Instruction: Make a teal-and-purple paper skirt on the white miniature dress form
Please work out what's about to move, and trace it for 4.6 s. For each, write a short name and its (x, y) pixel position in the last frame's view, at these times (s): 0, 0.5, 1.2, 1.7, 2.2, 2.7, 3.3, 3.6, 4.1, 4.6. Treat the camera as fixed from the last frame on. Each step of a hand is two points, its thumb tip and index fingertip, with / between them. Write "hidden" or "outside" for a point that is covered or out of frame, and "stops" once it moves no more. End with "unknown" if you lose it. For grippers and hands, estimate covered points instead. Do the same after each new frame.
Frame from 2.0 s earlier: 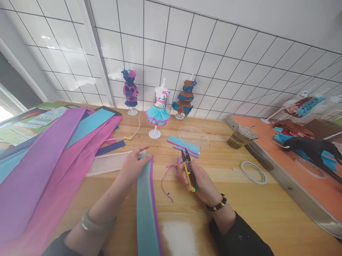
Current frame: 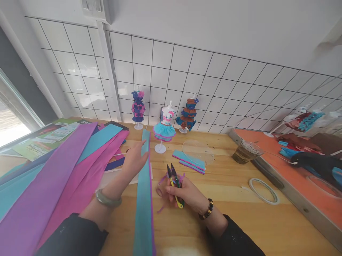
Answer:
yellow-and-black thread snips: (175, 185) (184, 182) (199, 183) (207, 183) (217, 198) stops
bunch of thin purple paper trimmings: (163, 186) (165, 175) (162, 166) (163, 166) (158, 168) (160, 168) (163, 166) (167, 178) (172, 176) (172, 179)
short purple paper sliver: hidden hidden (184, 185) (184, 185) (184, 178) hidden hidden hidden hidden hidden
left hand: (152, 153)/(149, 141) (176, 178)/(174, 185) (169, 161)/(169, 160) (171, 160)/(169, 166) (165, 149)/(165, 160) (160, 144)/(167, 155) (165, 148)/(173, 157) (176, 165)/(174, 178) (177, 179)/(176, 187) (177, 182)/(177, 183)
right hand: (166, 187)/(170, 191) (186, 174)/(178, 188) (197, 185)/(197, 194) (195, 197)/(198, 193) (186, 178)/(185, 187) (162, 190)/(163, 179) (160, 184)/(159, 181) (170, 178)/(168, 183) (182, 172)/(181, 169) (178, 176)/(177, 173)

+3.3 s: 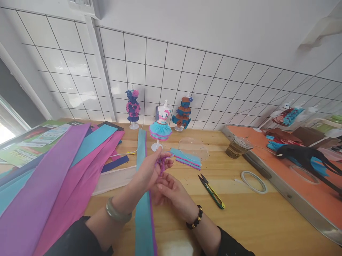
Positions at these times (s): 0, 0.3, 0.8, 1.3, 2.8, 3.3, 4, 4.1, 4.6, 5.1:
bunch of thin purple paper trimmings: (161, 165) (165, 176) (170, 174) (170, 177) (176, 171) (175, 172) (172, 170) (175, 173) (180, 171) (171, 166)
left hand: (162, 147)/(171, 155) (174, 163)/(172, 175) (176, 176)/(175, 184) (176, 179)/(176, 180) (175, 165)/(177, 164) (175, 170)/(176, 171) (175, 170)/(173, 163) (175, 171)/(176, 162) (179, 170)/(179, 163) (173, 164)/(173, 165)
right hand: (159, 183)/(157, 179) (168, 177)/(167, 181) (179, 170)/(179, 167) (176, 174)/(174, 171) (178, 172)/(176, 170) (174, 178)/(174, 168) (179, 170)/(179, 165) (181, 168)/(176, 164) (178, 172)/(178, 169) (173, 175)/(170, 174)

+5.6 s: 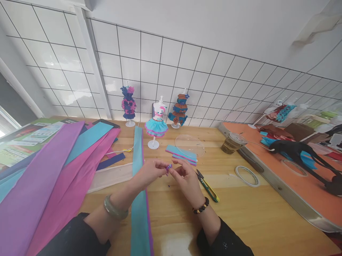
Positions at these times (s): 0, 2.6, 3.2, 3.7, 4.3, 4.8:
long teal-and-purple paper strip: (140, 196) (140, 196) (142, 186) (143, 183) (144, 181) (142, 179)
right hand: (172, 169)/(169, 165) outside (169, 236)/(163, 252) (160, 246)/outside (162, 234)/(164, 253) (160, 237)/(163, 255)

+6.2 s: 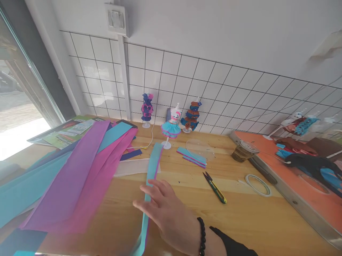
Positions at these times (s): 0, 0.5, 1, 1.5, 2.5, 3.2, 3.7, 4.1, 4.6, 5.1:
long teal-and-purple paper strip: (147, 198) (159, 231) (181, 236) (196, 218) (183, 179) (205, 178) (197, 171) (188, 170) stops
white miniature dress form with teal skirt: (172, 127) (172, 127) (172, 127) (172, 127) (172, 127) (172, 127) (172, 127) (172, 127) (169, 128) (166, 137)
right hand: (156, 207)/(135, 205) (165, 230)/(158, 233) (195, 255)/(185, 243) (217, 203)/(217, 216) (207, 207)/(198, 190) (238, 185)/(234, 182) (226, 164)/(223, 163) (192, 124)/(191, 123) (173, 107)/(174, 113) (166, 105)/(167, 110)

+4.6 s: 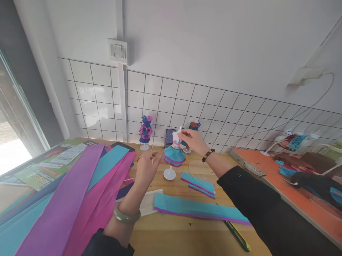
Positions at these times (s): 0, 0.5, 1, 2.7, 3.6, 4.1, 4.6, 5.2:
white miniature dress form with teal skirt: (174, 154) (174, 170) (158, 166) (176, 160) (180, 168) (186, 170) (187, 169) (200, 167)
roll of white tape: (277, 216) (277, 216) (277, 216) (266, 203) (262, 183) (229, 167) (214, 160) (212, 166)
left hand: (161, 157)/(159, 156) (177, 159)/(170, 151) (164, 154)/(157, 147) (180, 157)/(175, 151) (183, 163)/(180, 159) (183, 168)/(183, 159) (184, 167)/(180, 150) (199, 174)/(196, 179)
right hand: (178, 134)/(179, 139) (175, 137)/(175, 140) (188, 152)/(181, 150) (261, 201)/(266, 208) (267, 182)/(264, 184) (231, 161)/(228, 164) (211, 157)/(208, 158) (206, 166)/(204, 168)

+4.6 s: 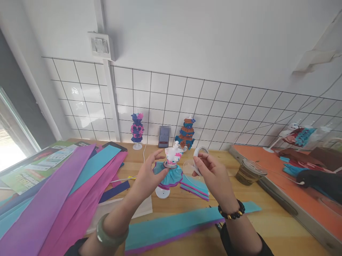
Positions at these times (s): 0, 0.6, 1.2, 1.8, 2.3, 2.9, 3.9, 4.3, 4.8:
white miniature dress form with teal skirt: (169, 171) (175, 170) (175, 170) (175, 170) (175, 170) (175, 170) (175, 172) (177, 177) (178, 190)
roll of white tape: (200, 161) (202, 170) (205, 202) (205, 191) (199, 183) hidden hidden (197, 178) (201, 189)
left hand: (168, 168)/(165, 150) (180, 177)/(176, 183) (173, 178)/(173, 186) (172, 175)/(172, 179) (169, 168)/(167, 171) (169, 166)/(169, 168) (169, 164)/(169, 167) (171, 165)/(167, 167) (172, 169)/(165, 168)
right hand: (196, 157)/(195, 158) (189, 168)/(189, 169) (188, 178)/(190, 184) (191, 175)/(188, 168) (192, 169)/(190, 172) (190, 166)/(190, 170) (189, 165)/(190, 171) (189, 167)/(189, 171) (188, 176)/(192, 186)

